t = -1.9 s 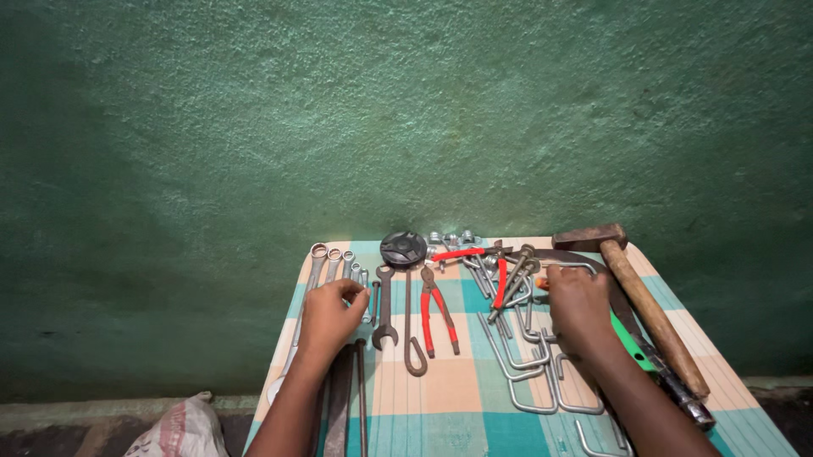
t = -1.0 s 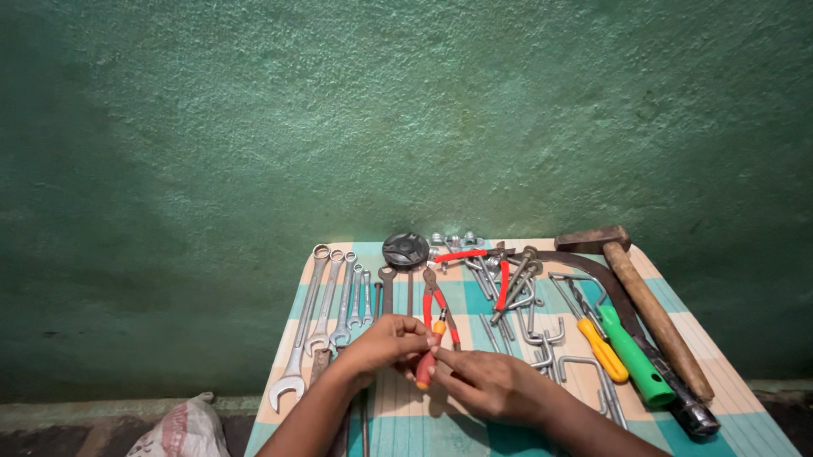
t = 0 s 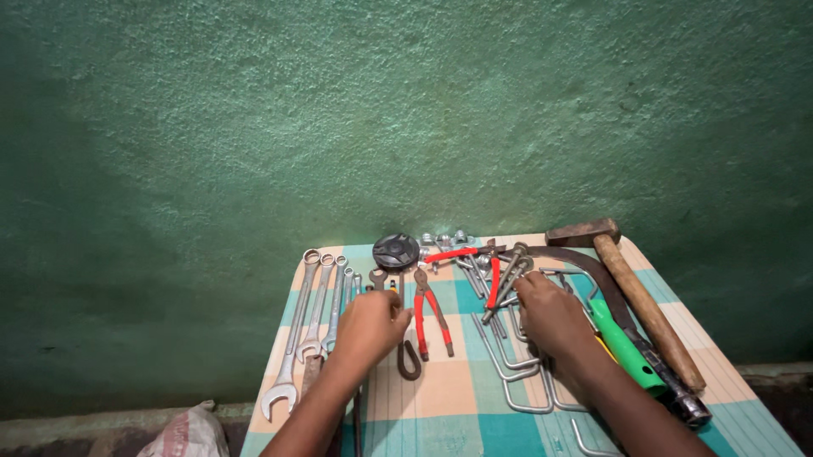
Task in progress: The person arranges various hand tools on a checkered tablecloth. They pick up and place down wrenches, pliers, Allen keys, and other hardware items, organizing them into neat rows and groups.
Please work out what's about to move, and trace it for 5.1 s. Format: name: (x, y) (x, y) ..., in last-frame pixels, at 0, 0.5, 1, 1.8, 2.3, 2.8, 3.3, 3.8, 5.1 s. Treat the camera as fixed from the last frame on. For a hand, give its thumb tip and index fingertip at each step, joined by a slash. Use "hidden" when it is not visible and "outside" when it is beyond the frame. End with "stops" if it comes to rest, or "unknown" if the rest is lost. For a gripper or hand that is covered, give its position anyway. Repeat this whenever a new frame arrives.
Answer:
small orange screwdriver: (393, 292) (369, 308) stops
red-handled cutting pliers: (484, 258) (481, 256) (485, 256) (445, 269) (407, 332) (417, 321) (427, 297) (416, 271) (424, 294)
left hand: (408, 313)/(396, 309) (385, 307)/(378, 305) (384, 309)/(377, 309) (396, 314)/(390, 322) (400, 333)/(401, 340) (411, 324)/(416, 326) (409, 329)/(414, 323) (398, 305)/(405, 295) (406, 326)/(405, 312)
right hand: (527, 303)/(515, 286) (497, 310)/(494, 304) (527, 279)/(532, 284) (503, 297)/(498, 277) (467, 380)/(464, 350) (461, 368)/(457, 345) (467, 335)/(478, 339) (448, 359)/(442, 337) (449, 357)/(445, 343)

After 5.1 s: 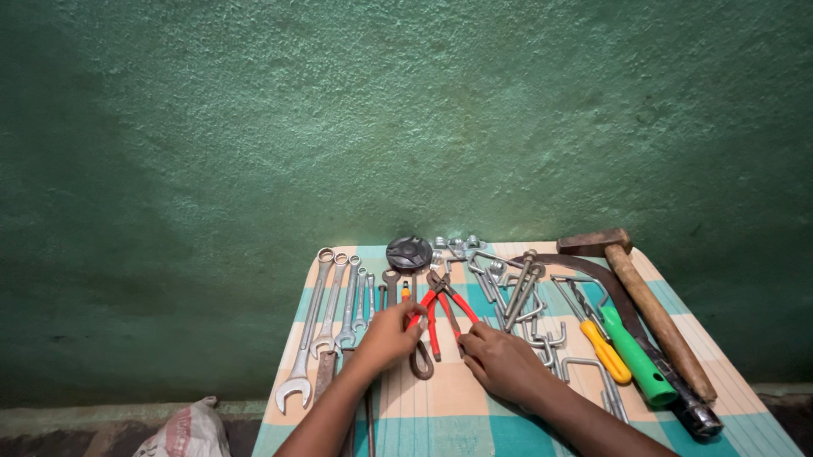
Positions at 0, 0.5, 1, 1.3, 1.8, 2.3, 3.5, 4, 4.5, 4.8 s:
long thin metal rod: (370, 411) (370, 411) (370, 411) (370, 411) (370, 411) (370, 411) (370, 411) (372, 403) (372, 389) (372, 383)
left hand: (424, 325)/(422, 311) (411, 338)/(415, 303) (406, 344)/(416, 308) (406, 338)/(417, 316) (397, 342)/(390, 308) (376, 326)/(374, 304) (373, 318)/(377, 305) (369, 346)/(363, 335) (368, 326)/(369, 323) (368, 324)/(371, 320)
right hand: (466, 358)/(462, 343) (467, 360)/(464, 348) (484, 346)/(487, 336) (489, 340)/(488, 326) stops

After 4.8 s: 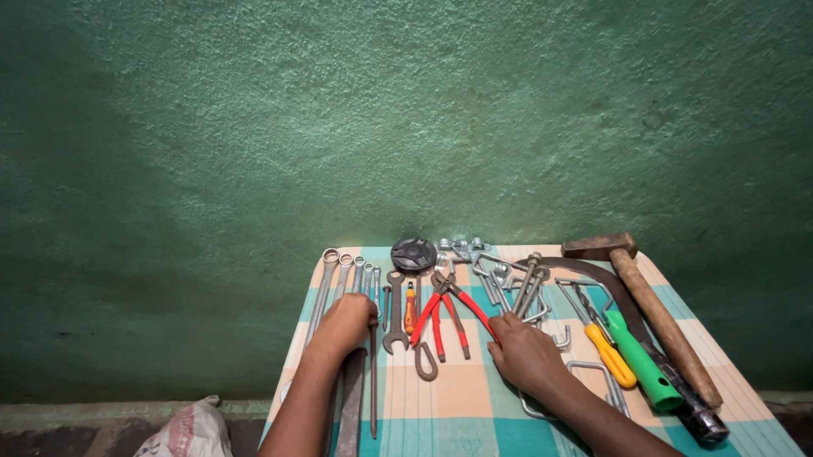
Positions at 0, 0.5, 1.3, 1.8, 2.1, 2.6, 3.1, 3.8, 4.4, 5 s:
small silver clamp: (445, 245) (445, 245) (445, 245) (445, 245) (443, 247) (441, 251) (462, 236) (479, 213) (536, 242) (539, 244)
left hand: (369, 322)/(373, 318) (379, 318)/(376, 308) (421, 345)/(418, 336) (408, 315)/(401, 313) (400, 311)/(393, 310) (401, 315)/(393, 317) stops
right hand: (491, 346)/(495, 324) (503, 329)/(499, 316) (528, 313)/(529, 301) (486, 274)/(495, 262) (442, 263)/(440, 237) (460, 261)/(452, 250) (467, 244)/(464, 238) (487, 228)/(478, 209) (543, 243)/(540, 240) (522, 264)/(523, 258)

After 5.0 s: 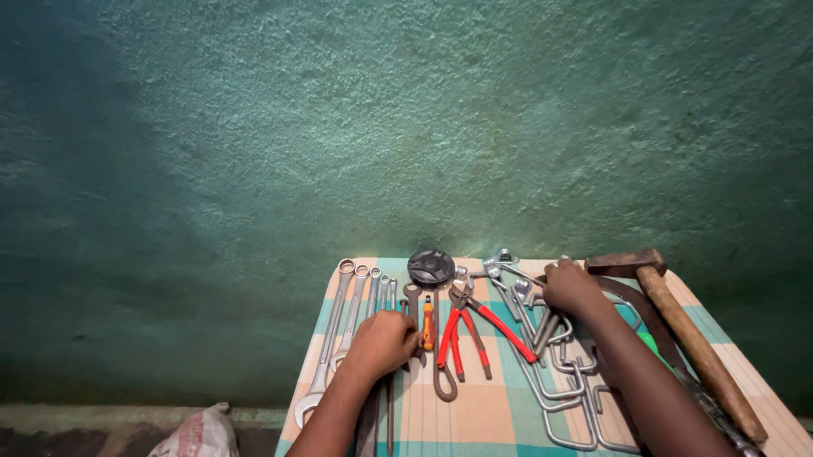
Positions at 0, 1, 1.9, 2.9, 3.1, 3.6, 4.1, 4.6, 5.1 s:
small silver clamp: (504, 256) (508, 253) (537, 262) (536, 262) (536, 261) hidden hidden hidden hidden
small silver clamp: (492, 267) (492, 267) (492, 267) (492, 267) (492, 267) (492, 267) (507, 258) stops
small silver clamp: (522, 288) (522, 288) (522, 288) (522, 288) (522, 288) (522, 282) (522, 276) (522, 271) (513, 260)
right hand: (548, 281)/(549, 274) (517, 255)/(515, 252) (569, 255)/(557, 242) (544, 267)/(545, 257) (534, 264)/(539, 255) (493, 264)/(508, 256) (509, 259)/(514, 255) (531, 277)/(513, 270) (516, 261)/(511, 253)

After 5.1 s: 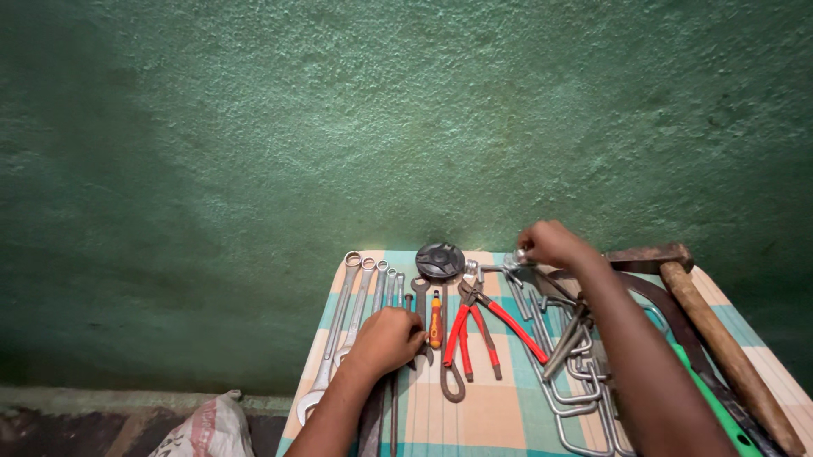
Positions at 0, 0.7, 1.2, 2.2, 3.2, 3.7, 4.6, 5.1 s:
round black disc: (440, 261) (440, 261) (434, 260) (434, 261) (438, 260) (435, 261) (418, 261) (416, 263)
small silver clamp: (521, 256) hidden hidden hidden hidden hidden (490, 250) (490, 250)
right hand: (525, 258)/(519, 250) (490, 252)/(486, 239) (444, 281)/(451, 246) (478, 263)/(471, 257) (468, 260)/(467, 249) (469, 261)/(465, 251) (441, 262)/(444, 251) (462, 260)/(459, 248)

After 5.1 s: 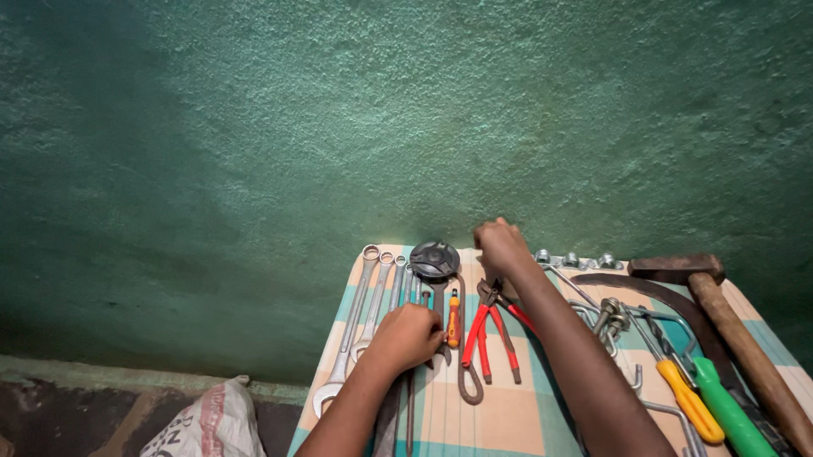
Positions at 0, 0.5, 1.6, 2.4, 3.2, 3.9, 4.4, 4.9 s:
left hand: (443, 335)/(437, 332) (443, 335)/(437, 332) (444, 336)/(438, 332) (443, 335)/(438, 332) (456, 359)/(455, 327) (456, 367)/(460, 342) (457, 338)/(453, 322) (460, 328)/(456, 316)
right hand: (483, 260)/(480, 248) (485, 253)/(478, 247) (488, 254)/(489, 238) (469, 267)/(470, 263) (559, 332)/(567, 322) (545, 356)/(546, 346) (539, 344)/(540, 320) (531, 333)/(533, 313)

